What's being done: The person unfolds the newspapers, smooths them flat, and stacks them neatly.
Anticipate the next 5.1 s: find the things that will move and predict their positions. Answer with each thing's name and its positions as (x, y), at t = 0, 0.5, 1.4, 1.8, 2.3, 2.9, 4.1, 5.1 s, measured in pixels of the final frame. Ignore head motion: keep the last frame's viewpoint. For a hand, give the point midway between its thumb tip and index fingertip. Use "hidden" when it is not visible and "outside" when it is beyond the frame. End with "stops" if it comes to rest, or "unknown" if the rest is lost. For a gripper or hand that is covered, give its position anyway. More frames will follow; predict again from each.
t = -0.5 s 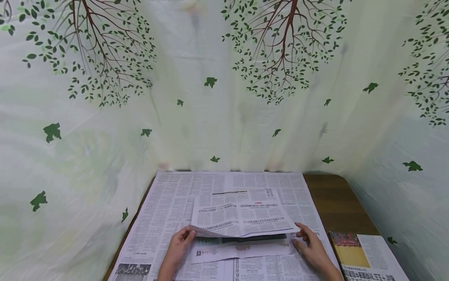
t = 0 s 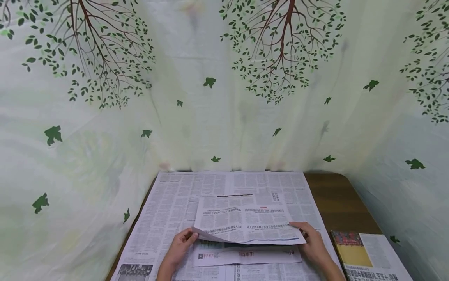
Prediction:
newspaper with blue illustration: (246, 222) (247, 225) (245, 229) (248, 235) (249, 241) (252, 233) (253, 229) (253, 227)
left hand: (193, 230) (192, 231) (197, 228) (198, 229) (197, 227) (197, 213) (203, 207) (202, 206)
right hand: (285, 230) (287, 232) (290, 232) (293, 232) (291, 232) (293, 222) stops

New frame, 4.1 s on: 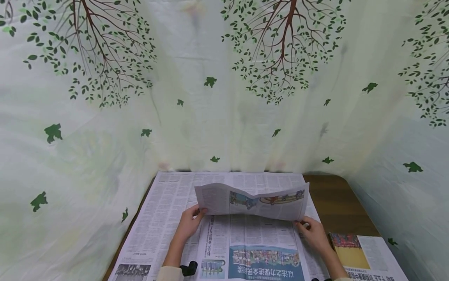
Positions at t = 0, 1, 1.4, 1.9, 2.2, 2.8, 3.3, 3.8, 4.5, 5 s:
newspaper with blue illustration: (251, 229) (251, 227) (252, 222) stops

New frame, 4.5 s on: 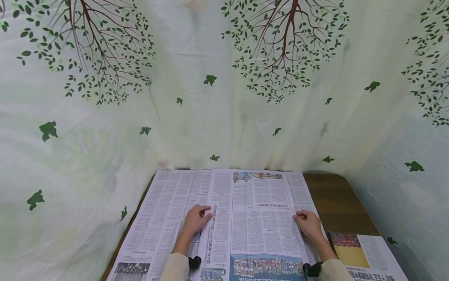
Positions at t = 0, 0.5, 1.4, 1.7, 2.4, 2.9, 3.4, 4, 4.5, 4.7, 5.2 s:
left hand: (205, 210) (207, 212) (211, 215) (221, 218) (248, 226) (266, 229) (271, 228) (277, 227) (274, 227) (273, 228) (267, 228)
right hand: (289, 215) (290, 216) (291, 227) (291, 229) (289, 229) (283, 229) (278, 230) (277, 230) (275, 230) (277, 228) (285, 228)

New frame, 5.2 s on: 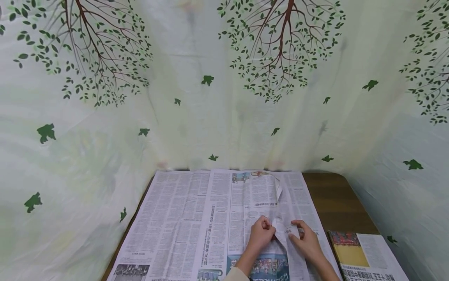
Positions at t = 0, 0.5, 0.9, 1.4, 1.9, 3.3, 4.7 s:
left hand: (266, 228) (269, 227) (270, 229) (267, 226) (257, 222) (229, 215) (204, 222)
right hand: (284, 228) (283, 231) (283, 230) (283, 230) (286, 228) (292, 232) (298, 233)

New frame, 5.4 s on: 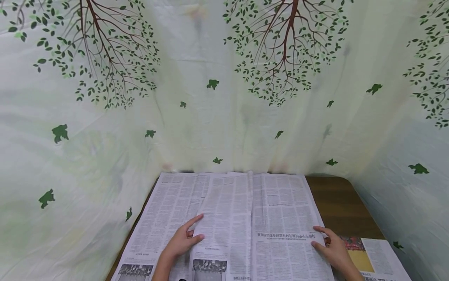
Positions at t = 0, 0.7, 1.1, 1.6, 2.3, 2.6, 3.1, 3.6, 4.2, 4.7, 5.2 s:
newspaper with blue illustration: (253, 225) (241, 225) (235, 225) (232, 225) stops
left hand: (197, 225) (179, 224) (169, 226) (159, 230) (148, 234) (142, 234) (136, 238) (130, 239) (125, 243) (130, 242) (153, 247)
right hand: (307, 235) (312, 235) (314, 234) (313, 235) (310, 236) (309, 237) (310, 237) (311, 236) (313, 236) (312, 239) (305, 250)

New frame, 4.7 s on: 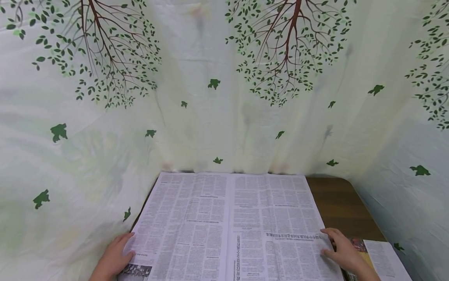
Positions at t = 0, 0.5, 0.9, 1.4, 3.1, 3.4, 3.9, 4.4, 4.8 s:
folded newspaper with red and yellow photo: (373, 262) (373, 262) (373, 262) (373, 262) hidden (377, 252) (361, 246) (344, 243) (327, 240)
left hand: (130, 242) (153, 248) (152, 248) (153, 251) (221, 236) (221, 236) unknown
right hand: (313, 240) (306, 251) (307, 251) (315, 249) unknown

